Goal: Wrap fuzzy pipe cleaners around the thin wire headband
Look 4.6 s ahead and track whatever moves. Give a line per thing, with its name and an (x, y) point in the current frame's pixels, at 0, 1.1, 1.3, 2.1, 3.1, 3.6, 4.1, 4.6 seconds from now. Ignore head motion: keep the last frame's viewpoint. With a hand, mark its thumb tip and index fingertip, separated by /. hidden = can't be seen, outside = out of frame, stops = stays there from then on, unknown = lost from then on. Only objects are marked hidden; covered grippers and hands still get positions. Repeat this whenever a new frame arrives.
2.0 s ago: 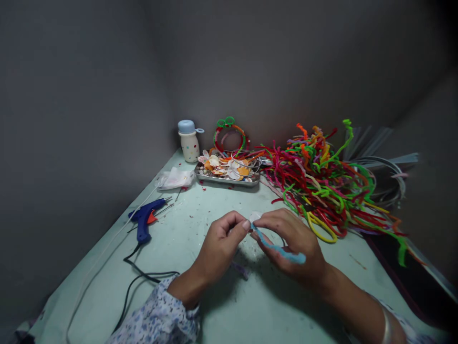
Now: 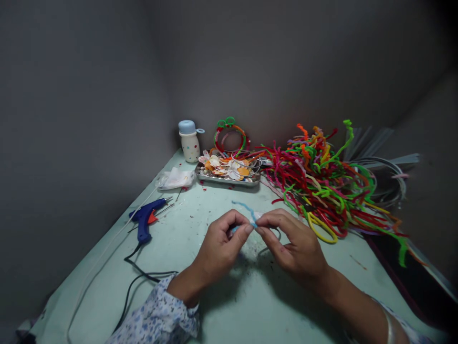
light blue pipe cleaner: (252, 216) (253, 231) (253, 233) (257, 233) (255, 228) (252, 230) (252, 229) (245, 231)
right hand: (262, 229)/(257, 225) (261, 228)/(254, 229) (262, 226)/(256, 231) (263, 228)/(264, 233) (262, 228)/(261, 231) (262, 232)/(260, 232) (265, 231)/(262, 225) (264, 234)/(260, 231)

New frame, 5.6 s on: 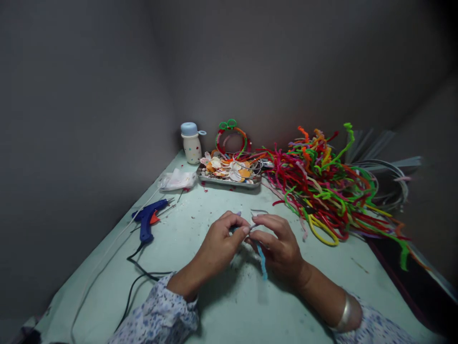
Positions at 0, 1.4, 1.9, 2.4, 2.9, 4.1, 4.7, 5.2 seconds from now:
light blue pipe cleaner: (260, 254) (260, 233) (257, 229) (257, 227) (258, 226) (249, 225) (248, 231) (248, 231)
left hand: (247, 228)/(252, 231) (248, 232)/(253, 235) stops
right hand: (256, 239)/(251, 236) (259, 237)/(255, 232) (260, 234)/(261, 232) (262, 237)/(258, 236) (264, 239)/(260, 234) (260, 236)/(254, 228) stops

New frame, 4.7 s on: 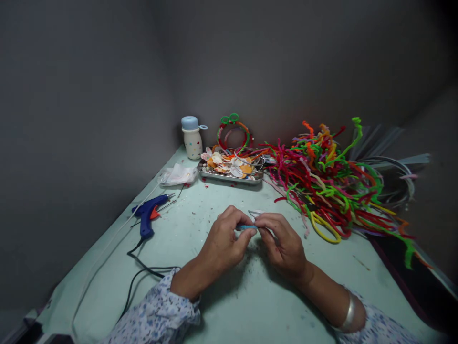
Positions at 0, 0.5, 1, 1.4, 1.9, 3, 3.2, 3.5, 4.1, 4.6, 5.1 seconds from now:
light blue pipe cleaner: (250, 227) (250, 227) (250, 227) (250, 227) (250, 228) (245, 224) (250, 229) (252, 231) (256, 241) (258, 236) (258, 229)

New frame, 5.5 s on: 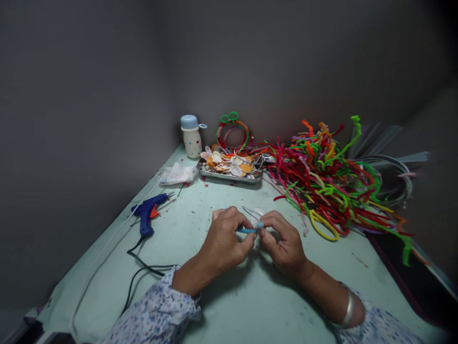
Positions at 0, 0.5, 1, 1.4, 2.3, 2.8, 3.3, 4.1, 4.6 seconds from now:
left hand: (252, 234)/(251, 232) (252, 234)/(251, 234) (250, 229)/(249, 229) (250, 229)/(252, 229) (250, 230)/(252, 228) (250, 230)/(253, 230) (250, 230)/(252, 230) (250, 226)/(257, 224) (250, 228)/(254, 230)
right hand: (262, 230)/(258, 232) (261, 230)/(259, 233) (263, 234)/(255, 228) (260, 230)/(255, 224) (259, 229)/(255, 225) (260, 231)/(255, 228) (260, 232)/(252, 228) (263, 227)/(256, 222) (262, 228)/(255, 224)

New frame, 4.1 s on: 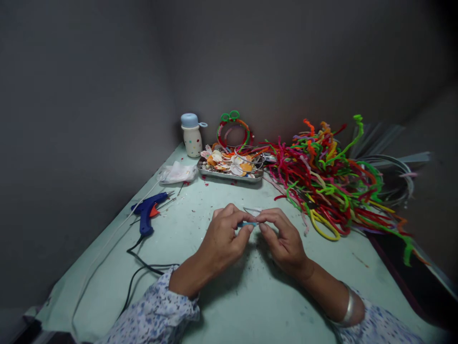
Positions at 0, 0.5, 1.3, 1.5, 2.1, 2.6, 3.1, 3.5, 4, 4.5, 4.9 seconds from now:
light blue pipe cleaner: (250, 225) (252, 225) (257, 236) (258, 238) (266, 230) (264, 227) (261, 219) (259, 219) (259, 217) (254, 217) (254, 222)

